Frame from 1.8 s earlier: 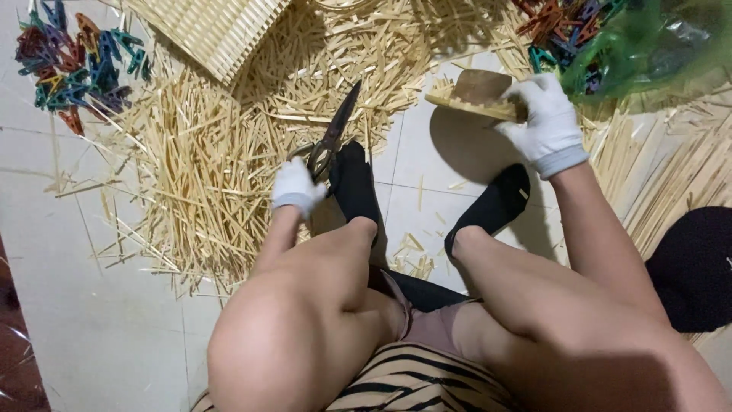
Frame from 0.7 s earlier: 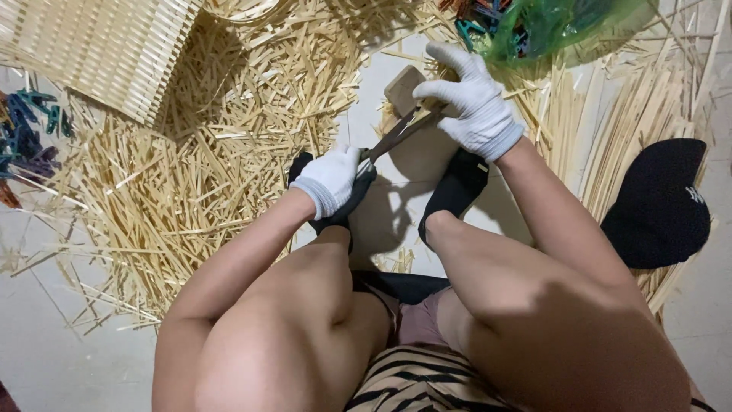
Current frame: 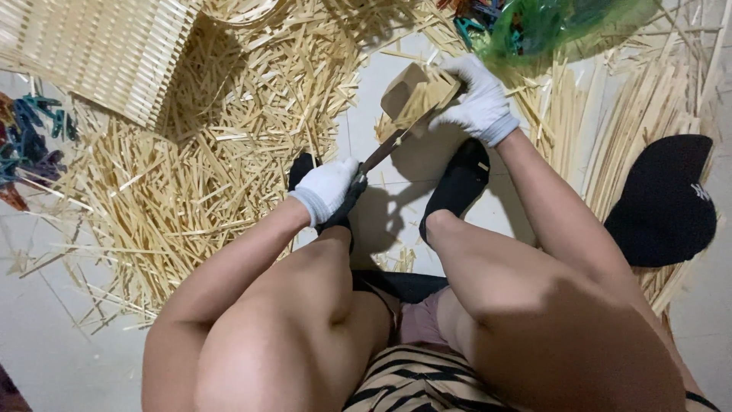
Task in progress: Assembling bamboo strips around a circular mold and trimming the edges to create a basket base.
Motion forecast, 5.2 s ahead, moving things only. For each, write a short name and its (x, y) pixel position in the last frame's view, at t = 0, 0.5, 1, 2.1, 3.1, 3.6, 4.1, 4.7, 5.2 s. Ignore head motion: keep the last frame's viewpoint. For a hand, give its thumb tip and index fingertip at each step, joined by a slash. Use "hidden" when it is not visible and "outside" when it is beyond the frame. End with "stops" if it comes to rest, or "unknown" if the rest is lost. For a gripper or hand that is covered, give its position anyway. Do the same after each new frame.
round wooden mold with block handle: (412, 100) (413, 99) (410, 104) (416, 102) (425, 97) (424, 107) stops
round woven bamboo basket base: (428, 101) (431, 101) (426, 108) (425, 111) (441, 95) (437, 108) (443, 99) (441, 101) (435, 111)
left hand: (361, 181)/(351, 174) (362, 179)/(353, 171) (366, 173)/(360, 161) (363, 186)/(355, 178) (366, 183)/(356, 179) (370, 187)/(361, 179) (367, 187)/(359, 183) (370, 184)/(363, 177) (364, 195)/(357, 188)
right hand: (429, 125)/(440, 71) (433, 122)/(445, 64) (429, 119)/(446, 65) (430, 115)/(444, 76) (441, 116)/(462, 50) (443, 125)/(453, 74) (442, 121)/(461, 50) (442, 122)/(454, 75) (443, 126)/(452, 83)

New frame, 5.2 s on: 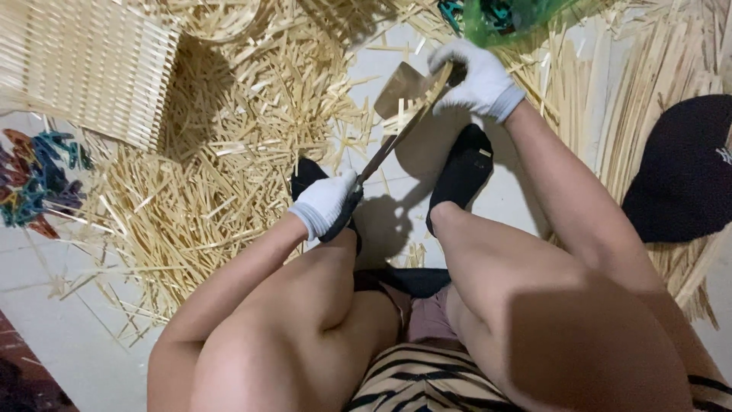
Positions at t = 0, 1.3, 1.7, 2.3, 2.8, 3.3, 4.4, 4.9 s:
large black scissors: (364, 175) (361, 167) (330, 158) (299, 162) (361, 165) (311, 182) (229, 112) (229, 112)
round wooden mold with block handle: (409, 95) (411, 96) (412, 97) (402, 97) (402, 98) (417, 100) (392, 118) (392, 125)
round woven bamboo basket base: (421, 101) (421, 108) (420, 111) (408, 112) (415, 112) (429, 114) (392, 121) (392, 127)
left hand: (358, 196)/(351, 188) (352, 185)/(347, 171) (333, 169)/(328, 173) (297, 185)/(283, 184) (356, 182)/(343, 174) (304, 195)/(292, 191) (298, 112)/(295, 105) (369, 87)/(369, 86)
right hand: (431, 116)/(435, 69) (426, 113)/(433, 77) (425, 120)/(435, 78) (417, 121)/(423, 83) (421, 117)/(428, 71) (434, 94)/(451, 48) (421, 119)/(416, 87) (403, 83)/(408, 82)

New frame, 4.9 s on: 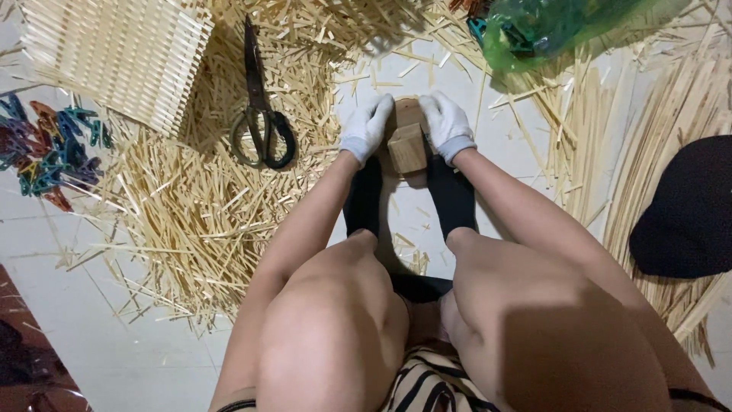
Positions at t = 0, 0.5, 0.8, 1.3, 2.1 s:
round wooden mold with block handle: (407, 137) (407, 141) (409, 138) (340, 71) (278, 42)
left hand: (389, 99)/(389, 98) (388, 98)/(385, 99) (423, 165)/(423, 116) (350, 82)/(329, 44) (370, 114)/(365, 114)

